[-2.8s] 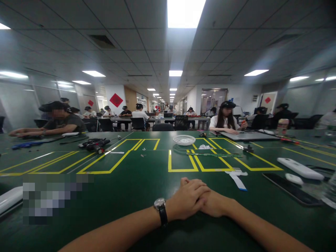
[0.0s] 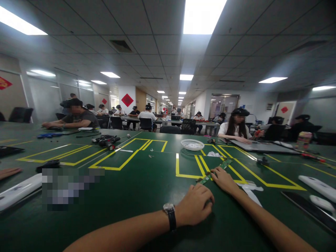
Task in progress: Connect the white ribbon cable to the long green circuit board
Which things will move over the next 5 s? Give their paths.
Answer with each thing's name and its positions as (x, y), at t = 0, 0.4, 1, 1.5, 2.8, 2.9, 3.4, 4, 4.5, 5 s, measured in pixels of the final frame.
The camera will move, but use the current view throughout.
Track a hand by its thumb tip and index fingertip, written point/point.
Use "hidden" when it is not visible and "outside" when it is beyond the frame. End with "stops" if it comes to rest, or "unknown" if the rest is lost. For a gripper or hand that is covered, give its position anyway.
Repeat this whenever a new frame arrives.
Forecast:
long green circuit board: (215, 172) (211, 186) (219, 188) (217, 186) (197, 193) (198, 193) (199, 195) (201, 198) (201, 198) (202, 201)
white ribbon cable: (250, 192) (250, 192) (250, 192) (250, 192) (257, 201) (257, 199) (246, 202) (236, 210) (241, 213) (250, 216)
left hand: (212, 206)/(214, 203) (206, 198)/(208, 196) (204, 194)/(208, 190) (195, 180)/(193, 177) (197, 175)/(199, 180) (197, 175)/(199, 180) (199, 177)/(202, 181) (205, 181)/(206, 183) stops
right hand: (212, 173)/(211, 172) (209, 184)/(207, 186) (224, 195)/(215, 180) (217, 192)/(208, 174) (240, 181)/(242, 181) (241, 181)/(245, 181) (226, 184)/(225, 181) (208, 185)/(208, 184) (207, 187)/(207, 186) (207, 189)/(209, 188)

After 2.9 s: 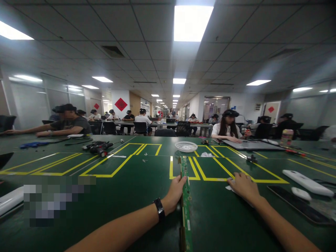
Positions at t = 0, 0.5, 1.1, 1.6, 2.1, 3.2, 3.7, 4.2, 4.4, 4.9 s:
long green circuit board: (186, 193) (187, 194) (188, 197) (188, 198) (189, 200) (208, 182) (211, 179) (212, 173) stops
white ribbon cable: (242, 194) (229, 197) (215, 204) (217, 205) (221, 206) (247, 193) (254, 192) stops
left hand: (187, 176)/(189, 180) (189, 177)/(192, 181) (194, 181)/(196, 183) (194, 182)/(196, 185) (194, 183)/(197, 185) (186, 176)/(188, 175) (189, 178)/(191, 179) (193, 181)/(194, 182) (194, 181)/(195, 183) (196, 186)/(197, 185)
right hand: (229, 178)/(234, 178) (215, 182)/(215, 180) (197, 185)/(198, 184) (196, 187)/(197, 185) (196, 188)/(198, 187) (231, 177)/(229, 177) (230, 180)/(226, 177) (228, 178)/(224, 171) (229, 177)/(227, 168) (226, 177)/(224, 172)

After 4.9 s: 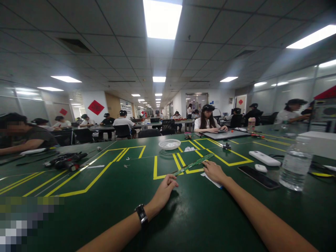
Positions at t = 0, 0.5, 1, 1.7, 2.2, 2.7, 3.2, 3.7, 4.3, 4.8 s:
long green circuit board: (194, 164) (195, 164) (193, 165) (191, 175) (185, 180) (169, 191) (165, 190) (167, 190) (168, 191) (169, 192)
white ribbon cable: (212, 180) (212, 180) (212, 180) (212, 180) (212, 180) (212, 180) (214, 179) (214, 178) (202, 185) (193, 197)
left hand: (175, 181)/(176, 180) (176, 182)/(178, 185) (174, 180)/(176, 183) (173, 180)/(174, 179) (168, 174)/(168, 172) (163, 174)/(162, 170) (164, 171)/(168, 177) (163, 172)/(170, 179) (166, 173)/(172, 181) (170, 174)/(176, 180)
right hand: (204, 167)/(203, 162) (214, 160)/(209, 160) (186, 176)/(184, 173) (188, 177)/(192, 176) (182, 177)/(184, 181) (171, 190)/(170, 182) (210, 167)/(215, 168) (210, 165)/(215, 166) (191, 173)/(191, 170) (178, 180)/(180, 186)

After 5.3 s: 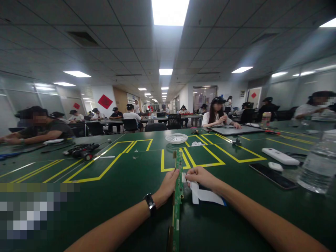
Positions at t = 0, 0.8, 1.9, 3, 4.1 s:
long green circuit board: (178, 186) (181, 190) (201, 162) (201, 157) (201, 158)
white ribbon cable: (204, 194) (208, 196) (220, 172) stops
left hand: (180, 169)/(185, 177) (183, 171)/(187, 177) (185, 179)/(187, 174) (190, 186)/(194, 182) (196, 199)/(199, 203)
right hand: (185, 177)/(188, 182) (187, 178)/(190, 183) (210, 163)/(209, 162) (210, 164)/(207, 160) (192, 169)/(192, 159)

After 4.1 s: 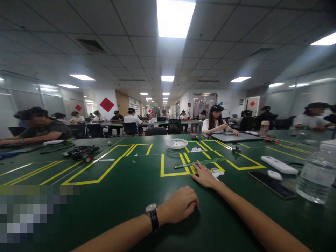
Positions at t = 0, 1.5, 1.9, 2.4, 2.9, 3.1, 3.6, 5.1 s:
long green circuit board: (201, 163) (201, 180) (197, 184) (191, 187) (190, 188) (189, 189) (181, 189) (185, 190)
left hand: (196, 203)/(199, 207) (189, 187)/(192, 186) (179, 172)/(180, 173) (179, 171)/(178, 173) (176, 169)/(180, 175) (176, 169)/(180, 175) (177, 170)/(181, 173) (184, 175)/(190, 184)
right hand: (192, 174)/(193, 164) (199, 179)/(200, 180) (193, 181)/(192, 180) (190, 190)/(186, 181) (188, 190)/(184, 185) (187, 193)/(183, 190) (203, 168)/(204, 167) (210, 171)/(213, 169)

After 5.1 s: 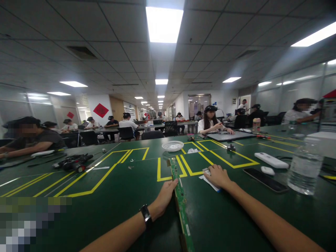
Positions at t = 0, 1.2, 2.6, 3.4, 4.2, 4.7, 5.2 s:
white ribbon cable: (211, 182) (202, 194) (204, 199) stops
right hand: (205, 173)/(208, 170) (187, 180)/(190, 184) (186, 182)/(187, 188) stops

